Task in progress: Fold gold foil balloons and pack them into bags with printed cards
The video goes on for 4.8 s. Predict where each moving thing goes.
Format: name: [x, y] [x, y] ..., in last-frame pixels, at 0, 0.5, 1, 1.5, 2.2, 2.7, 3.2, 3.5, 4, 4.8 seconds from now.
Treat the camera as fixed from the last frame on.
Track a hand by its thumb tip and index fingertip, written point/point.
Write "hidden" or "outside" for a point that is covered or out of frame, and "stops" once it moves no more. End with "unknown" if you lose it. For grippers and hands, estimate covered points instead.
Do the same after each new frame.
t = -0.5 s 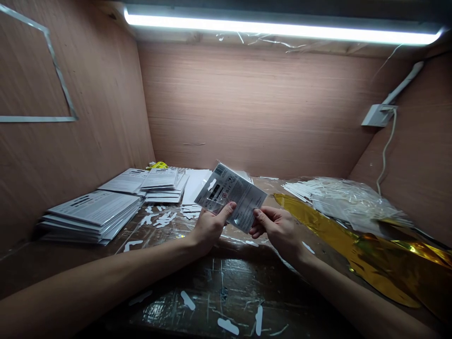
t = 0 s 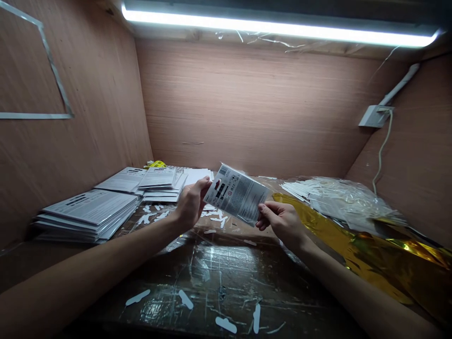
clear bag with printed card: [237, 195] [238, 202] [238, 203] [238, 201] [233, 197] [222, 196] stops
left hand: [214, 181]/[221, 186] [220, 194]/[219, 195] [219, 193]/[218, 196] [216, 190]/[220, 191] [232, 203]/[228, 198] [222, 195]/[221, 194] [218, 193]/[218, 196] [220, 196]/[219, 197] [221, 198]/[220, 198] [223, 200]/[224, 200]
right hand: [257, 205]/[259, 220] [257, 207]/[262, 221] [257, 210]/[259, 220] [255, 207]/[259, 220] [250, 209]/[252, 222] [301, 199]/[300, 199] [297, 187]/[295, 188] [265, 193]/[263, 196] [266, 198]/[264, 201] [261, 207]/[256, 198]

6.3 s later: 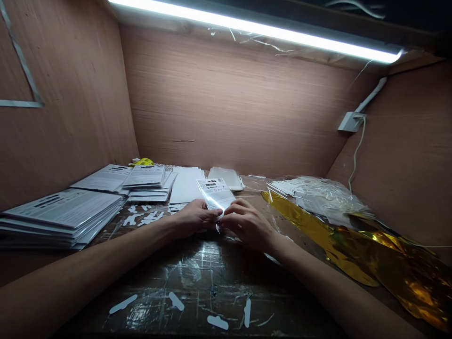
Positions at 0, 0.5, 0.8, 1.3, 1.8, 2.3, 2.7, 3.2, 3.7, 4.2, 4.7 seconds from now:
clear bag with printed card: [218, 196] [220, 197] [222, 199] [218, 197] [219, 203] [225, 214] [225, 219] [223, 218] [222, 214] [74, 207] [87, 201]
left hand: [226, 212]/[223, 216] [223, 212]/[224, 216] [221, 214]/[226, 213] [215, 207]/[218, 205] [215, 209]/[221, 211] [231, 234]/[226, 238] [215, 231]/[217, 233] [205, 226]/[223, 226] [213, 208]/[222, 210] [46, 212]/[64, 207] unknown
right hand: [226, 223]/[221, 225] [220, 230]/[218, 232] [225, 233]/[221, 237] [286, 177]/[291, 182] [238, 219]/[232, 217] [236, 231]/[235, 232] [236, 228]/[236, 229] [241, 222]/[237, 227] [235, 223]/[228, 229] [249, 203]/[247, 179] [312, 194]/[306, 198]

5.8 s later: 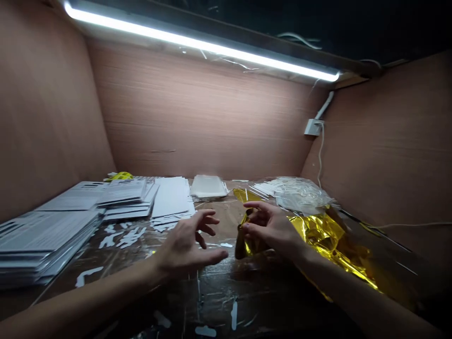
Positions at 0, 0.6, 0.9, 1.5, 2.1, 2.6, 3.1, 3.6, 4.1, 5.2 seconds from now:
gold foil balloon: [311, 240] [240, 230] [233, 247] [201, 249] [200, 219] [245, 235] [234, 238] [231, 250] [235, 247] [221, 262]
left hand: [223, 253]/[219, 216] [185, 214]/[192, 204] [179, 194]/[178, 192] [169, 210]/[179, 185] [203, 241]/[211, 246] [207, 266]/[223, 269] [197, 244]/[202, 249] [198, 253]/[196, 264] [195, 245]/[196, 243] [187, 252]/[198, 245]
right hand: [244, 228]/[242, 207] [241, 240]/[238, 201] [282, 254]/[254, 222] [233, 257]/[220, 259] [242, 234]/[224, 204] [307, 217]/[300, 207] [285, 238]/[277, 240] [228, 243]/[221, 246] [257, 226]/[249, 219] [258, 222]/[248, 207]

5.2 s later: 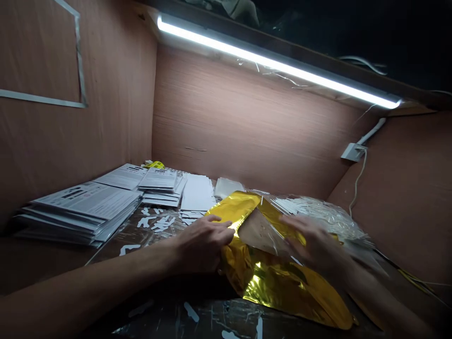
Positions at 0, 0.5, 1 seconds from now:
gold foil balloon: [258, 268] [268, 274] [268, 270]
left hand: [218, 249]/[230, 244] [213, 265]/[220, 265] [215, 253]/[212, 254]
right hand: [290, 238]/[279, 219] outside/[303, 332] [313, 322]/[292, 287]

